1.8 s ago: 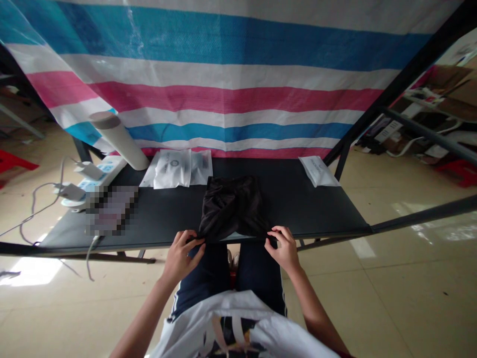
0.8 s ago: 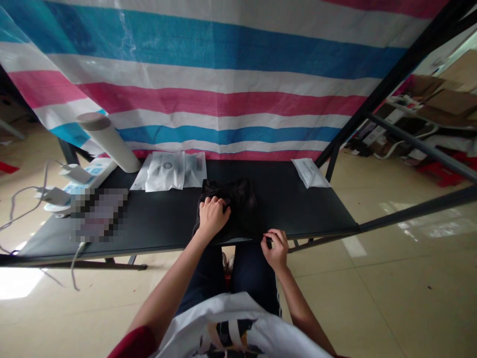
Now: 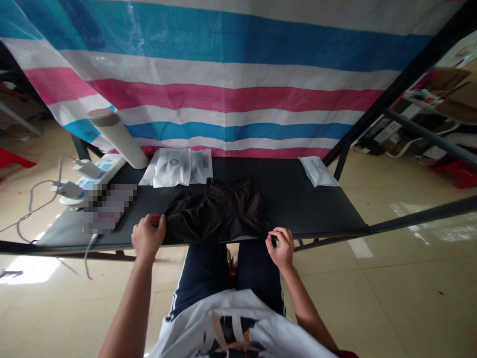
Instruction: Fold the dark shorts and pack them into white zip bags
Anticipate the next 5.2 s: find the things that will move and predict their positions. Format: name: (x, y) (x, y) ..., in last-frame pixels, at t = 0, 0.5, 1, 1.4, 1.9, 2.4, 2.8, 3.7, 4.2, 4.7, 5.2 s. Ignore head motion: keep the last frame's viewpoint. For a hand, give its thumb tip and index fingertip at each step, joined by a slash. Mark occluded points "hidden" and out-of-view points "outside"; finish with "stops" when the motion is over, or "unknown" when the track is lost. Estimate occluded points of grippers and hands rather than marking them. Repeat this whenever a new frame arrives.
dark shorts: (224, 210) (223, 210) (224, 209) (224, 209) (224, 209) (223, 210) (237, 209) (234, 207) (232, 217) (231, 213) (230, 204)
left hand: (164, 216)/(161, 219) (206, 225)/(195, 208) (208, 226)/(198, 207) unknown
right hand: (271, 236)/(269, 234) (258, 225)/(256, 213) (253, 228)/(253, 213) unknown

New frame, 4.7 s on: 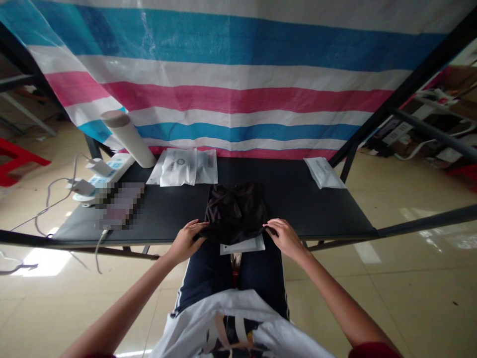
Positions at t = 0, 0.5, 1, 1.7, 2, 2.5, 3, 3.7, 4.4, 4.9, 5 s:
dark shorts: (236, 213) (235, 204) (235, 203) (235, 203) (235, 202) (234, 204) (236, 212) (235, 213) (239, 200) (239, 206) (238, 211)
left hand: (205, 237)/(212, 232) (209, 210)/(204, 218) (213, 205)/(205, 204) (213, 206)/(210, 204) (212, 206)/(210, 204) (211, 212)/(207, 186) (203, 213)/(207, 215) (214, 213)/(209, 201) (225, 212)/(215, 210) (244, 232)/(235, 237) (244, 233)/(233, 237)
right hand: (268, 230)/(262, 228) (264, 210)/(264, 214) (261, 207)/(267, 205) (258, 205)/(257, 201) (259, 204)/(259, 203) (261, 203)/(261, 204) (266, 206)/(262, 208) (259, 208)/(261, 198) (263, 182)/(266, 176) (235, 182)/(235, 174) (233, 186)/(235, 180)

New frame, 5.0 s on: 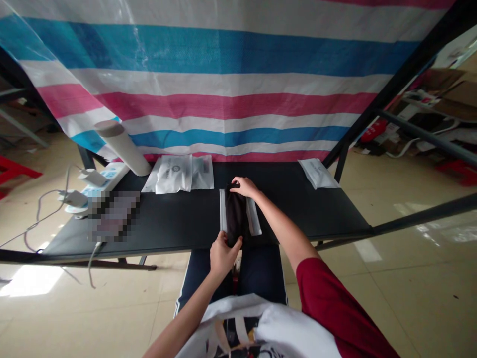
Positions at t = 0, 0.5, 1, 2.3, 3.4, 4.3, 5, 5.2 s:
dark shorts: (236, 215) (236, 214) (237, 214) (238, 208) (238, 202) (239, 197) (246, 196) (256, 212)
white zip bag: (249, 214) (249, 214) (249, 214) (249, 214) (249, 214) (237, 217) (235, 224) (238, 224)
left hand: (242, 237)/(231, 241) (243, 240)/(226, 228) (235, 245)/(242, 230) (238, 213)/(232, 207) (236, 225)/(243, 214) (237, 191)/(236, 191) (245, 203)/(244, 192) (250, 217)/(254, 206)
right hand: (230, 190)/(232, 184) (229, 191)/(234, 184) (228, 190)/(236, 184) (229, 193)/(235, 186) (243, 229)/(242, 214) (245, 225)/(247, 217) (249, 224)/(246, 219) (274, 212)/(256, 210)

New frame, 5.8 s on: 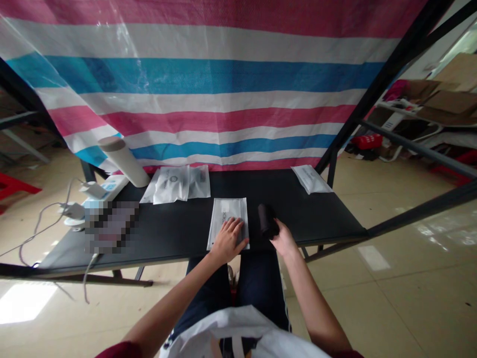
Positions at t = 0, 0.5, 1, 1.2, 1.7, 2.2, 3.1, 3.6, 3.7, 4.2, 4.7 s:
dark shorts: (266, 221) (253, 222) (247, 226) (250, 220) (247, 223) hidden hidden hidden hidden hidden hidden
white zip bag: (228, 223) (218, 226) (220, 224) (222, 227) (225, 230) (229, 228) (231, 228) (218, 228) (218, 229) (232, 238) (240, 239)
left hand: (247, 238)/(244, 223) (238, 228)/(235, 230) (234, 216)/(232, 224) (240, 220)/(238, 229) (243, 220)/(240, 229) (245, 222)/(244, 230) (243, 252)/(246, 255) (236, 248)/(243, 246) (237, 249)/(244, 247) (251, 267)/(254, 270) (258, 249)/(255, 234)
right hand: (273, 218)/(271, 217) (261, 216)/(258, 214) (248, 222)/(249, 214) (244, 223)/(245, 214) (239, 223)/(243, 218) (240, 217)/(239, 218) (248, 246)/(255, 249) (238, 231)/(247, 233) (238, 230)/(247, 232) (243, 215)/(251, 218) (248, 206)/(252, 211)

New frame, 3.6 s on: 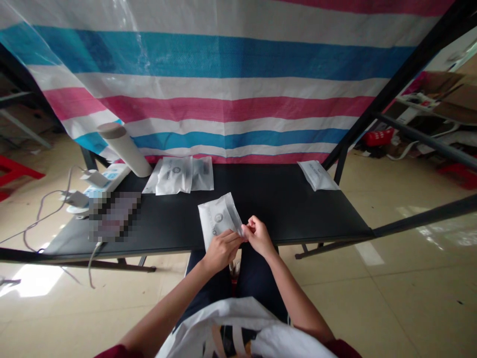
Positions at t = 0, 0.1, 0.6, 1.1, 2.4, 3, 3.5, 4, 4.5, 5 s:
white zip bag: (221, 222) (221, 223) (236, 233) (243, 234) (158, 223) stops
white zip bag: (317, 176) (317, 176) (317, 176) (317, 176) (314, 174) (290, 181) (237, 217) (235, 218) (235, 224) (236, 223)
left hand: (239, 243)/(246, 241) (240, 245)/(247, 243) (254, 264)/(257, 266) (262, 245)/(259, 230) (182, 219)/(173, 217) (184, 215)/(178, 212) (238, 199)/(236, 196) (238, 193)/(237, 197) stops
right hand: (242, 226)/(250, 228) (242, 225)/(250, 227) (247, 210)/(255, 213) (252, 201)/(256, 206) (321, 177)/(325, 173) (293, 190)/(296, 182) (232, 231)/(238, 215) (230, 233)/(237, 216) (243, 191)/(241, 194) (243, 197)/(243, 206)

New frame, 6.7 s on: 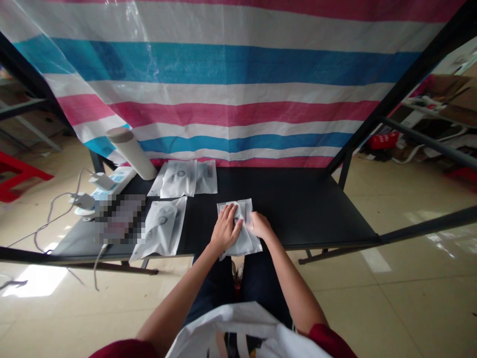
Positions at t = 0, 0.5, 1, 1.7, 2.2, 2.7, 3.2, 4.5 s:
white zip bag: (239, 228) (239, 228) (240, 229) (241, 238) (241, 238) (241, 238) (241, 238) hidden
dark shorts: hidden (282, 217) (257, 222) (246, 222) (238, 225) (239, 224) (240, 215) (241, 216)
left hand: (241, 220)/(237, 206) (248, 228)/(244, 211) (246, 224)/(245, 211) (239, 229)/(234, 206) (212, 232)/(212, 222) (213, 229)/(215, 218) (216, 223)/(219, 213) (242, 228)/(242, 211)
right hand: (242, 223)/(247, 222) (289, 214)/(286, 215) (262, 214)/(264, 224) (259, 220)/(260, 227) (267, 226)/(268, 226) (270, 225)/(262, 219) (266, 219)/(262, 210) (252, 225)/(255, 210)

